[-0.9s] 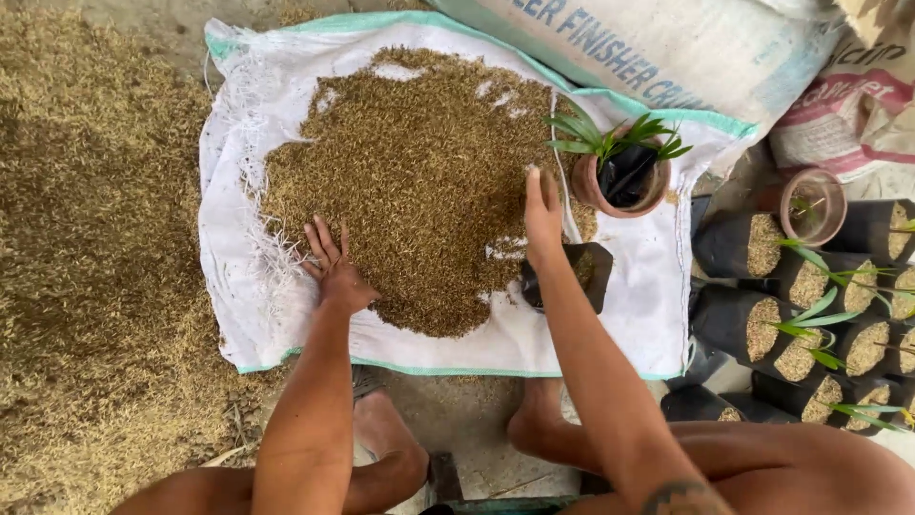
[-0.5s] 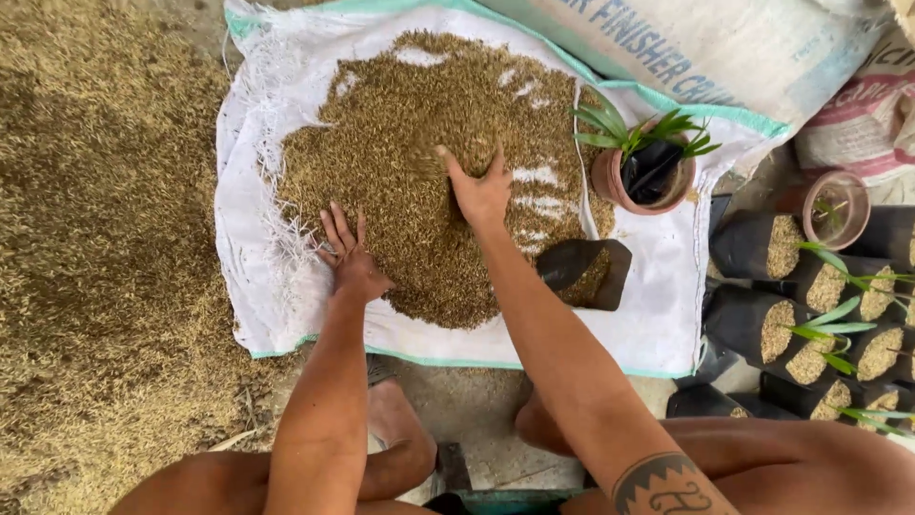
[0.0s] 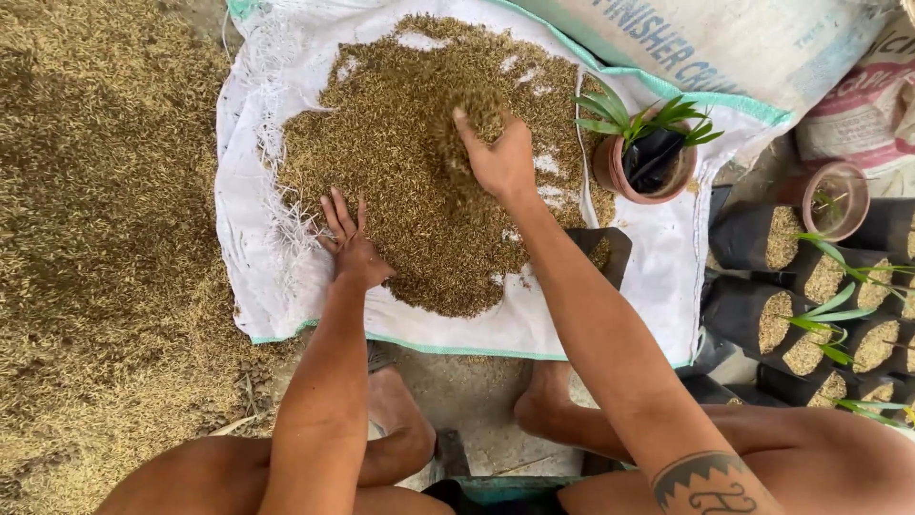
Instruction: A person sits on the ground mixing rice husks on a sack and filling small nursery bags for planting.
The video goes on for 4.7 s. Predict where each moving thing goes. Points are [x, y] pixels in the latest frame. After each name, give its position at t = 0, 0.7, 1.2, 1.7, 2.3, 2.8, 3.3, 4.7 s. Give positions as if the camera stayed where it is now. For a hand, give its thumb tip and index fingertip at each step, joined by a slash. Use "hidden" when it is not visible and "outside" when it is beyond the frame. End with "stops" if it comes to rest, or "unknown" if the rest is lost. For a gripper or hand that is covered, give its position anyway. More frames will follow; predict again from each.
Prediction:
right hand: [455, 120]/[472, 111] [515, 172]/[531, 183] [453, 212]/[456, 195] [488, 177]/[490, 185] [473, 113]/[500, 115] [468, 192]/[484, 168] [498, 66]/[503, 33] [462, 107]/[470, 126]

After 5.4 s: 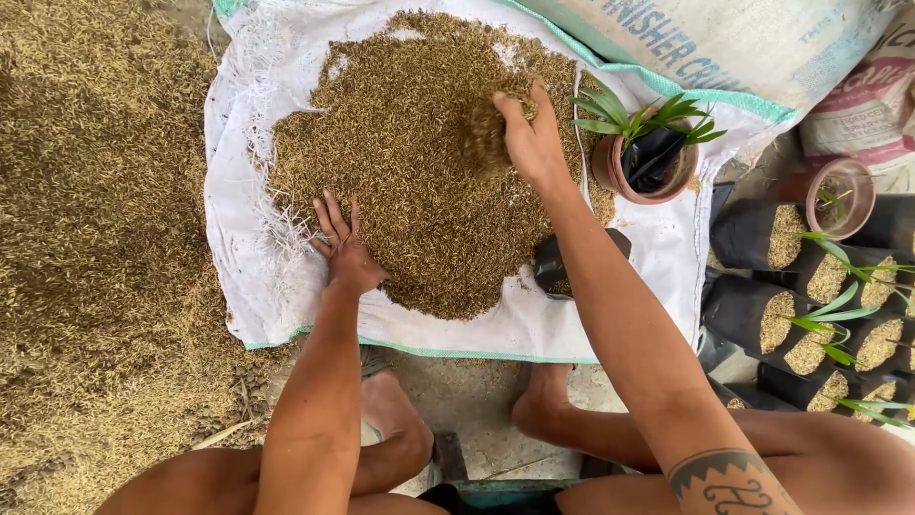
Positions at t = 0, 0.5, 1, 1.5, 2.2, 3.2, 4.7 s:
pile of brown rice husks: [425, 163] [423, 163] [424, 160] [424, 159] [422, 158] [425, 159] [523, 229]
left hand: [385, 275]/[348, 193] [379, 275]/[345, 192] [379, 274]/[346, 190] [377, 273]/[345, 187] [377, 271]/[345, 188] [352, 265]/[338, 202] [539, 226]/[539, 172]
right hand: [499, 94]/[535, 90] [537, 105]/[536, 141] [550, 168]/[554, 149] [569, 180]/[556, 166] [558, 182]/[563, 154] [443, 215]/[489, 191] [545, 273]/[533, 234]

